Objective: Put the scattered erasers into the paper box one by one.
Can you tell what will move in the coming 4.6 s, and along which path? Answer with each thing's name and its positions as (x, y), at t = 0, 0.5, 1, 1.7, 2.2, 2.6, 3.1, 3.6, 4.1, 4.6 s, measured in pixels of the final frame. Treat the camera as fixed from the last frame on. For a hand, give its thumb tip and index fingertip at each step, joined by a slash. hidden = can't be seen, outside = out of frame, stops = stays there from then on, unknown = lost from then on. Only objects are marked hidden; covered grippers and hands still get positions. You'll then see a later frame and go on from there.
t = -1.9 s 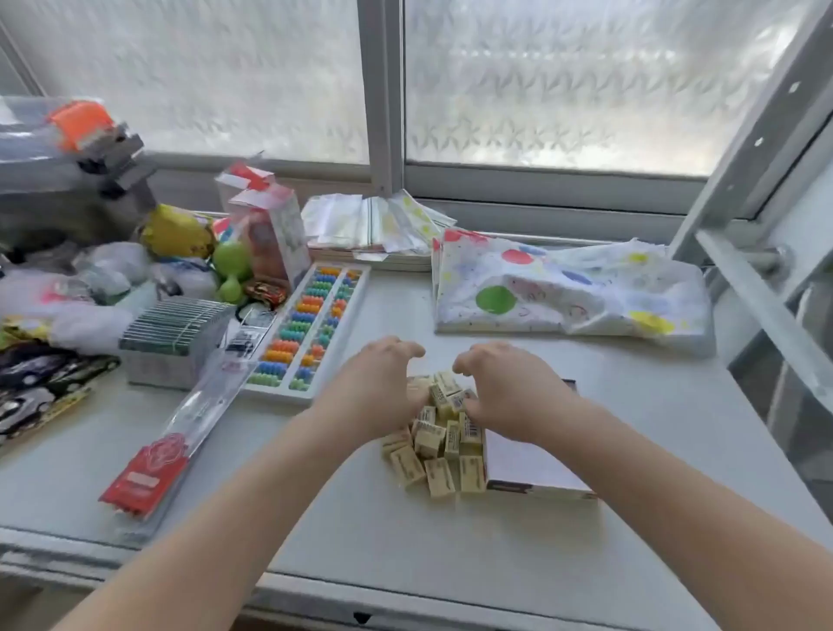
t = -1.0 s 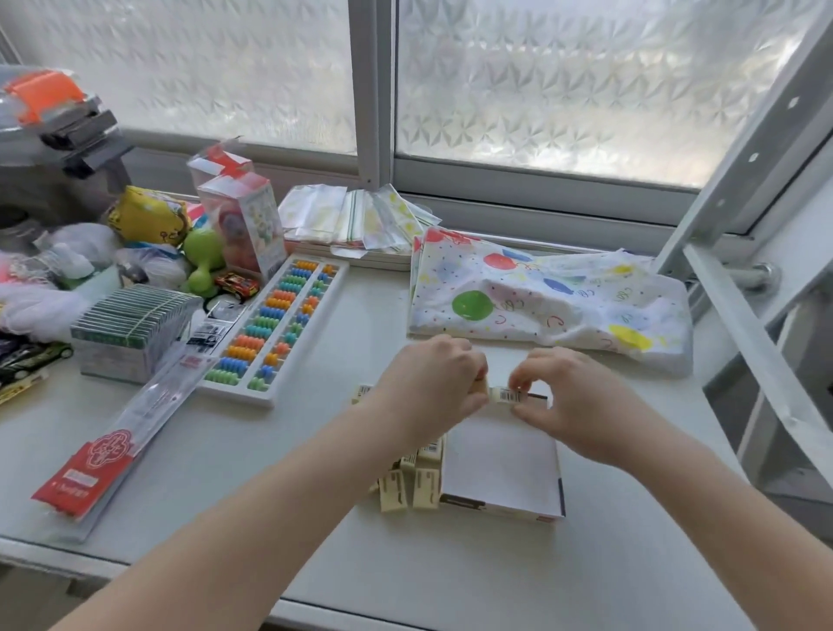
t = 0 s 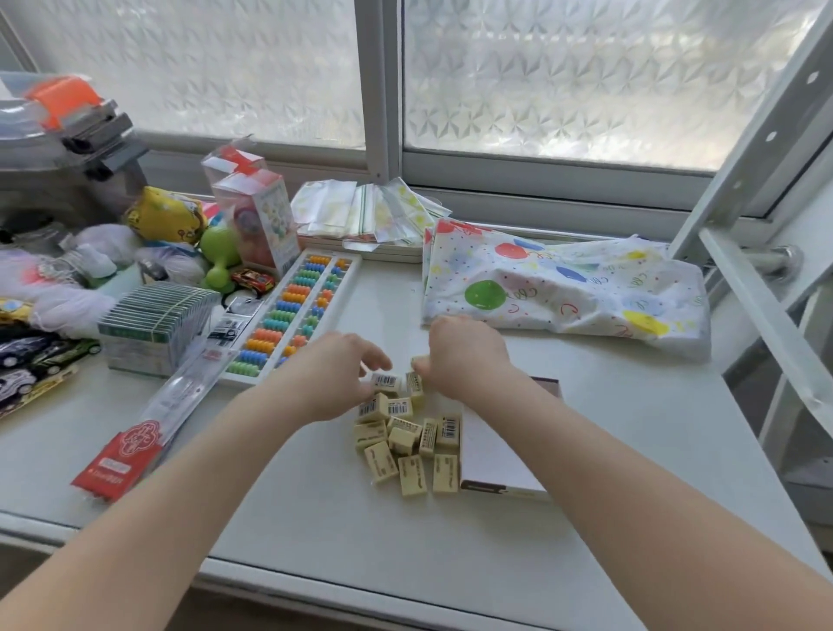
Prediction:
cream eraser: (384, 383) (494, 395) (486, 410) stops
cream eraser: (418, 377) (529, 377) (542, 389) stops
cream eraser: (371, 407) (371, 407) (371, 407) (376, 406) (424, 360) (517, 411) stops
cream eraser: (397, 407) hidden hidden (400, 408) (553, 374) (552, 411) (548, 413) hidden hidden hidden
cream eraser: hidden hidden hidden hidden (401, 409) (401, 409) (399, 409) (397, 409) (387, 376) (492, 438)
cream eraser: (449, 432) (449, 432) (449, 432) (449, 432) (449, 432) (449, 432) (449, 432) (449, 432) (438, 403) (519, 436)
left hand: (377, 381)/(395, 362) (494, 393)/(500, 377) (472, 395)/(478, 394) (382, 404)/(401, 385) (433, 367)/(441, 341) (524, 408)/(527, 393) (495, 405)/(511, 394) (398, 414)/(410, 389) (397, 381)/(393, 362) (496, 422)/(489, 413)
right hand: (420, 354)/(436, 337) (532, 385)/(529, 376) (531, 390)/(528, 388) (402, 373)/(413, 370) (540, 386)/(568, 378) (544, 418)/(551, 425) (539, 418)/(541, 423) (437, 407)/(416, 379) (438, 409)/(421, 387) (510, 438)/(533, 431)

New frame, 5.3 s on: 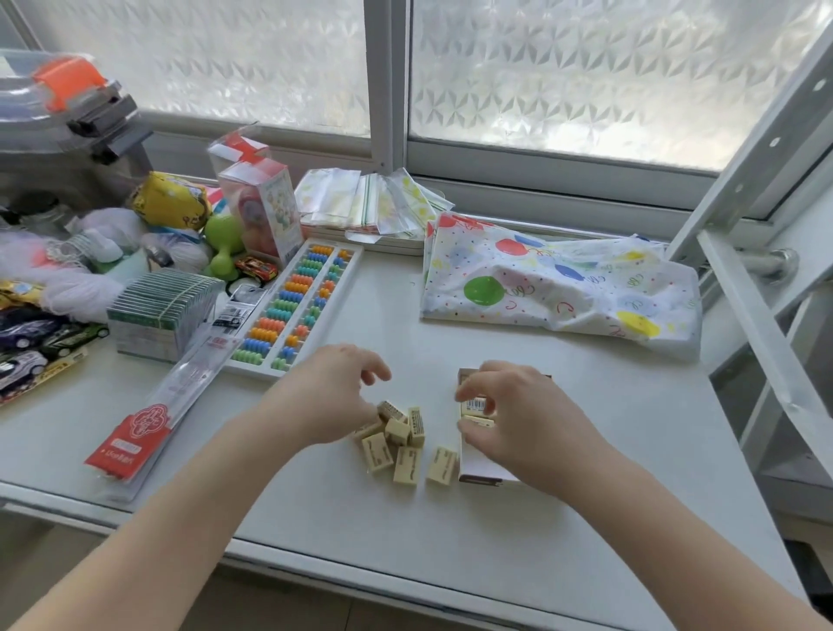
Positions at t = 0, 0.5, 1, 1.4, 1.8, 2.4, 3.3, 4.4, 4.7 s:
cream eraser: (389, 411) (398, 398) (491, 446) (487, 448) (484, 449) stops
cream eraser: (415, 425) (465, 386) (533, 422) (531, 431) (535, 430) stops
cream eraser: (368, 428) (368, 428) (368, 428) (368, 428) (368, 428) (447, 411) (516, 453) hidden hidden
cream eraser: (397, 429) (397, 429) (397, 429) (397, 429) (397, 429) (518, 397) (544, 448) hidden hidden
cream eraser: (376, 451) (376, 451) (376, 451) (376, 451) (376, 451) (376, 451) (376, 451) (386, 416) (478, 442)
cream eraser: (407, 464) (407, 464) (407, 464) (407, 464) (407, 464) hidden hidden (440, 442) (516, 453)
left hand: (382, 399)/(396, 371) (397, 401)/(396, 391) (497, 428)/(486, 417) (491, 436)/(485, 427) (354, 411)/(393, 379) (479, 423)/(478, 382) (509, 443)/(525, 419) (411, 426)/(413, 393) (514, 446)/(489, 416)
right hand: (453, 407)/(446, 383) (456, 392)/(452, 368) (511, 443)/(551, 450) (525, 434)/(550, 441) (447, 427)/(440, 395) (517, 408)/(520, 401) (555, 460)/(541, 455) (428, 441)/(426, 420) (494, 469)/(524, 464)

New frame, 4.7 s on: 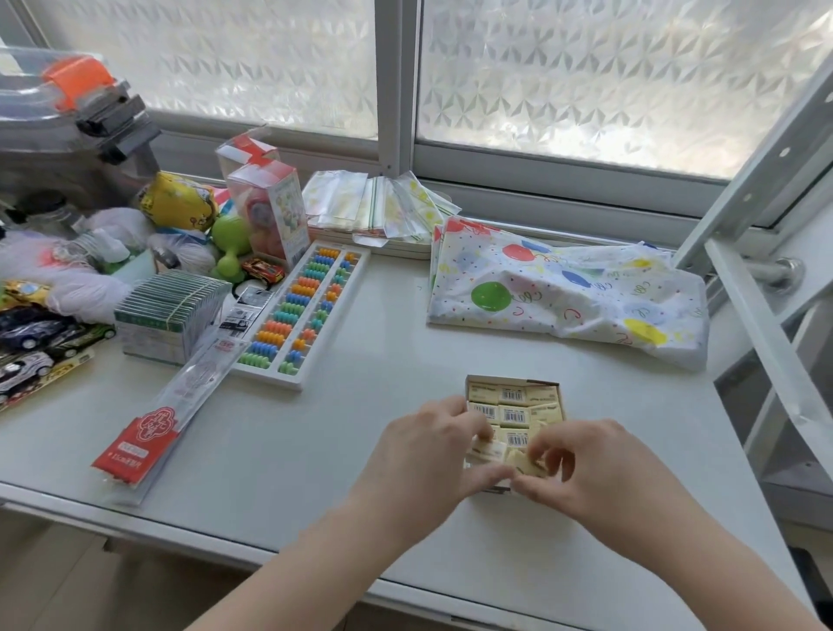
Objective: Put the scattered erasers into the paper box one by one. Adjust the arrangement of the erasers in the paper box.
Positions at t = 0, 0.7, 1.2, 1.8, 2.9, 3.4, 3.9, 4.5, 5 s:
cream eraser: (483, 392) (483, 392) (483, 392) (483, 392) (482, 392) (487, 385) (500, 359) (502, 363) (479, 384)
cream eraser: (487, 450) (489, 475) stops
cream eraser: (439, 467) (421, 454) (435, 422) (570, 479) (564, 477) stops
left hand: (523, 456)/(498, 424) (439, 432)/(433, 395) (439, 424)/(444, 401) (566, 471)/(570, 461) (485, 385)/(484, 376) (487, 385)/(486, 364) (503, 363)/(481, 341) (466, 366)/(473, 350) (472, 393)/(482, 368)
right hand: (503, 478)/(532, 473) (530, 461)/(529, 432) (555, 458)/(556, 419) (607, 482)/(607, 436) (486, 394)/(502, 400) (487, 405)/(481, 377) (480, 378)/(515, 384) (497, 374)/(504, 366) (473, 390)/(471, 370)

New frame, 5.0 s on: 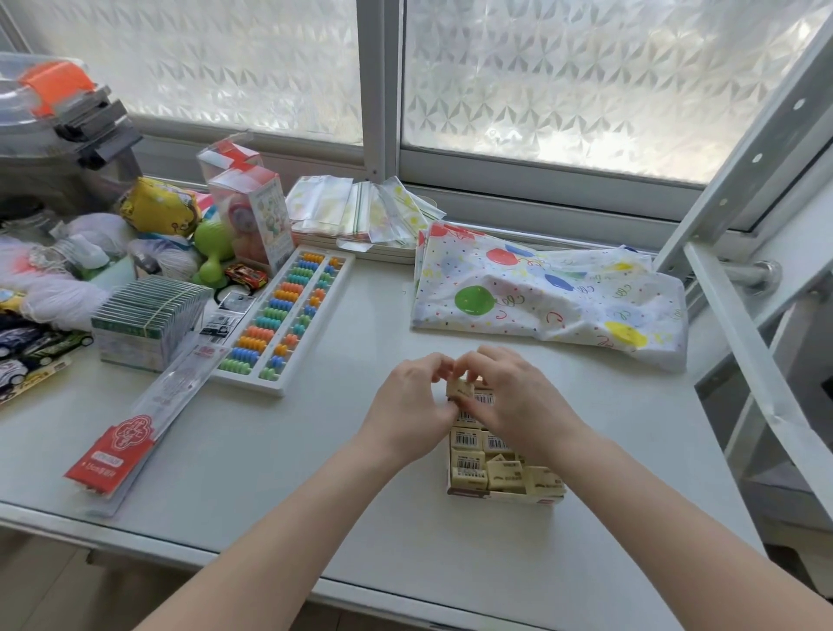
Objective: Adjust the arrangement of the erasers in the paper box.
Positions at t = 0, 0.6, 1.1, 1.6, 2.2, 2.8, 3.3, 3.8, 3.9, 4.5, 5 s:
cream eraser: (483, 396) (487, 397) (491, 399) (499, 387) hidden hidden hidden hidden hidden hidden hidden
cream eraser: (534, 458) (534, 458) (534, 458) (534, 458) (534, 458) (535, 453) (502, 391) (511, 373) (504, 384) (495, 393) (495, 392)
left hand: (454, 397)/(464, 372) (456, 392)/(463, 387) (471, 388)/(479, 383) (478, 387)/(488, 375) (483, 395)/(494, 375) (507, 437)/(518, 416) (495, 387)/(510, 386) (463, 377)/(470, 359) (463, 389)/(474, 370) (484, 393)/(491, 372) (494, 390)/(488, 372)
right hand: (454, 394)/(453, 374) (471, 397)/(460, 401) (498, 399)/(491, 393) (505, 400)/(504, 375) (532, 395)/(526, 369) (532, 453)/(533, 452) (499, 416)/(495, 404) (502, 380)/(498, 360) (496, 389)/(492, 371) (507, 391)/(488, 391) (515, 389)/(521, 379)

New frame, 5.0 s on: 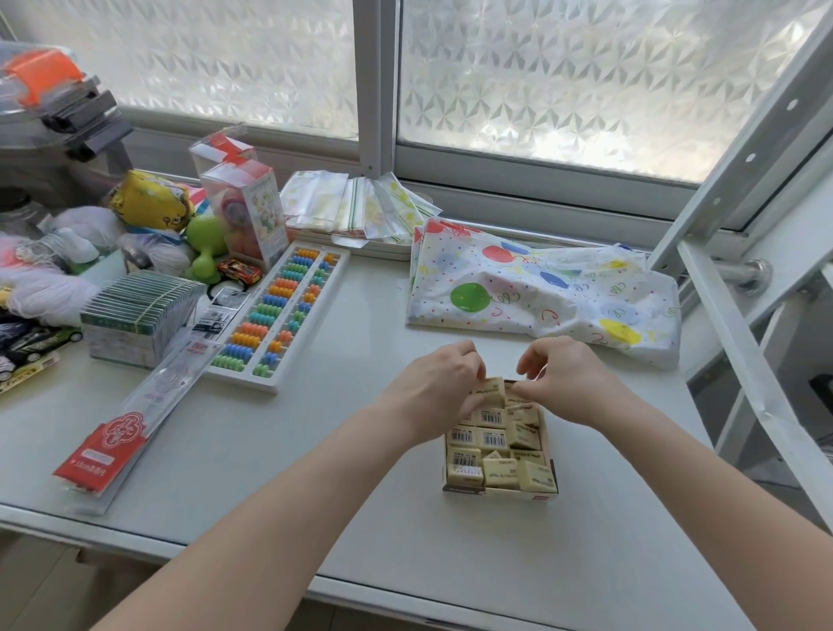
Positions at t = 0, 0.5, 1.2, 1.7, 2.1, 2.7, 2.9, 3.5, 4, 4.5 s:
cream eraser: (523, 414) (523, 414) (523, 414) (523, 414) (523, 414) (523, 414) (522, 412) (511, 381) hidden hidden
left hand: (489, 387)/(484, 369) (487, 390)/(483, 370) (510, 387)/(512, 376) (514, 401)/(518, 381) (485, 398)/(487, 384) (471, 394)/(482, 384) (497, 384)/(500, 371) (511, 384)/(518, 385) (481, 400)/(491, 395) (504, 414)/(513, 407)
right hand: (511, 386)/(517, 376) (500, 403)/(530, 388) (509, 394)/(514, 390) (510, 395)/(514, 390) (510, 401)/(511, 391) (523, 419)/(522, 400) (524, 424)/(526, 404) (511, 411)/(514, 352) (524, 407)/(519, 400) (534, 402)/(538, 402)

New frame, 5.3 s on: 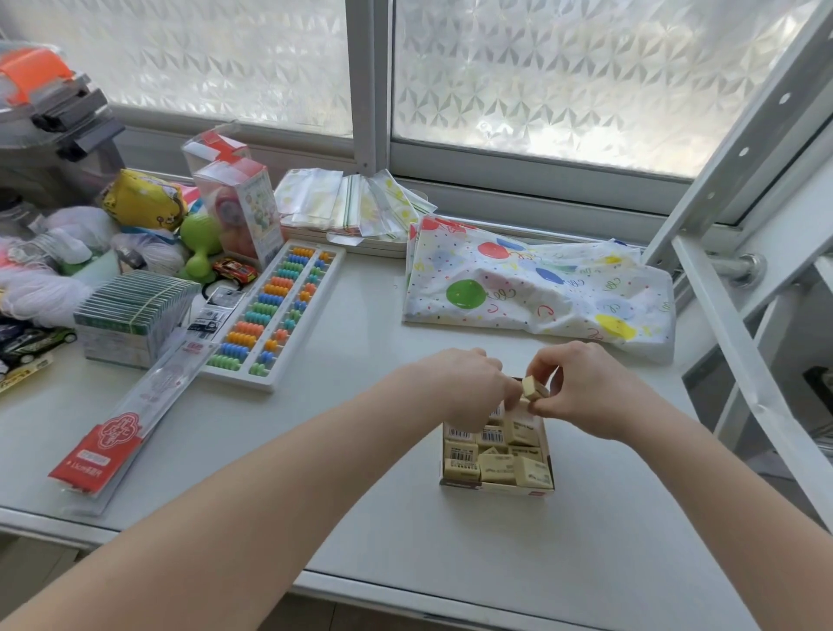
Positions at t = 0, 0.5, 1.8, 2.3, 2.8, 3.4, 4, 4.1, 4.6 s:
cream eraser: (459, 411) (459, 411) (459, 411) (465, 410) (460, 390) (458, 391) (462, 390) (460, 380) (479, 400)
left hand: (493, 407)/(518, 395) (475, 403)/(477, 379) (450, 391)/(463, 381) (487, 414)/(492, 405) (468, 399)/(476, 377) (463, 397)/(470, 379) (457, 403)/(457, 374) (459, 391)/(451, 355) (478, 396)/(470, 373)
right hand: (531, 405)/(529, 393) (513, 409)/(503, 393) (511, 414)/(502, 401) (505, 414)/(499, 404) (495, 418)/(496, 404) (455, 406)/(476, 405) (461, 404)/(456, 384) (462, 393)/(465, 384) (482, 416)/(449, 372)

